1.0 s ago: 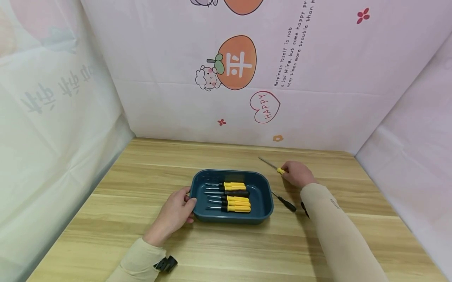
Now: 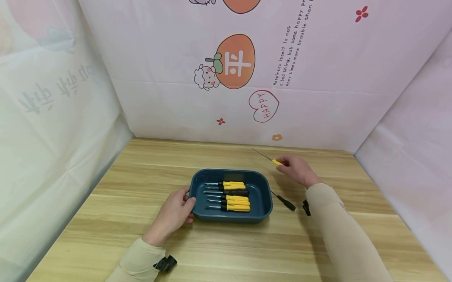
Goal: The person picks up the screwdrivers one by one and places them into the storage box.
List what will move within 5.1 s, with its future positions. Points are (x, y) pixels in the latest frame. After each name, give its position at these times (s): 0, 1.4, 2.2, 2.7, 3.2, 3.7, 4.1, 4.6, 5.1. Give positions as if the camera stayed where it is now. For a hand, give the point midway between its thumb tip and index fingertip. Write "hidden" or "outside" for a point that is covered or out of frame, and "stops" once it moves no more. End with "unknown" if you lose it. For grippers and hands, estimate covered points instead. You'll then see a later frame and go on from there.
yellow-handled long screwdriver: (274, 161) (252, 164) (239, 182) (236, 192) (233, 201) (230, 205) (228, 208) stops
right hand: (281, 165) (261, 169) (249, 186) (245, 195) (242, 202) (240, 207) (239, 210) stops

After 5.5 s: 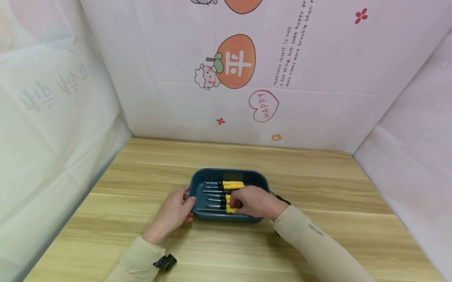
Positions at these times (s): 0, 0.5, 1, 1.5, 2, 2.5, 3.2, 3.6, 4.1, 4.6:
right hand: (238, 212) (239, 212) (239, 212) (239, 212) (238, 211) (237, 208) (237, 198) (240, 192) (247, 183) (257, 177)

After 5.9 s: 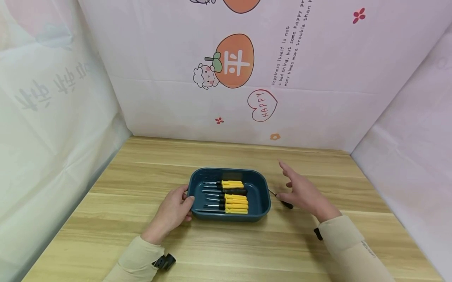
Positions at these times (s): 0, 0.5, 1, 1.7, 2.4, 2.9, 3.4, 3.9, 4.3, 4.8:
small black screwdriver: (282, 201) (282, 201) (282, 201) (280, 199) (281, 199) (281, 198) (282, 192) (283, 185) (280, 183) (274, 182)
right hand: (283, 178) (284, 183) (283, 189) (283, 198) (285, 201) (285, 201) (286, 195) (287, 188) (284, 185) (278, 185)

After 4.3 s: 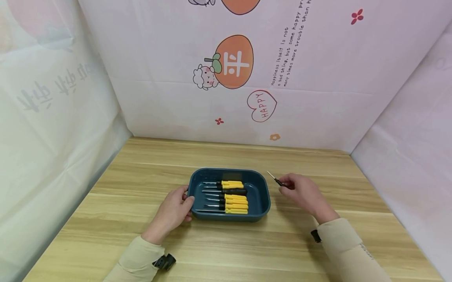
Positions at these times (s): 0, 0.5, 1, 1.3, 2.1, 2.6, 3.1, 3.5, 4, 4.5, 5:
small black screwdriver: (280, 183) (274, 182) (268, 183) (262, 183) (246, 186) (237, 193) (234, 202) (232, 208) (231, 211) stops
right hand: (284, 185) (278, 185) (270, 185) (266, 186) (251, 191) (243, 198) (240, 205) (239, 209) (238, 212) stops

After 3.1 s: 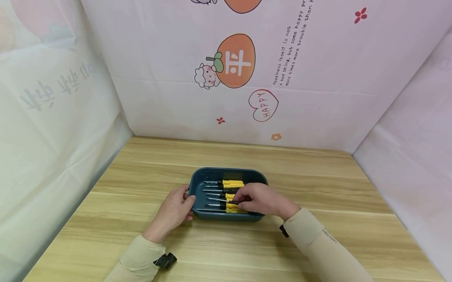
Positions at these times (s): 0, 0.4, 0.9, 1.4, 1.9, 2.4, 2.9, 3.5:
small black screwdriver: (235, 202) (233, 208) (232, 211) (232, 213) (232, 213) (232, 213) (231, 213) hidden
right hand: (241, 205) (240, 208) (239, 212) stops

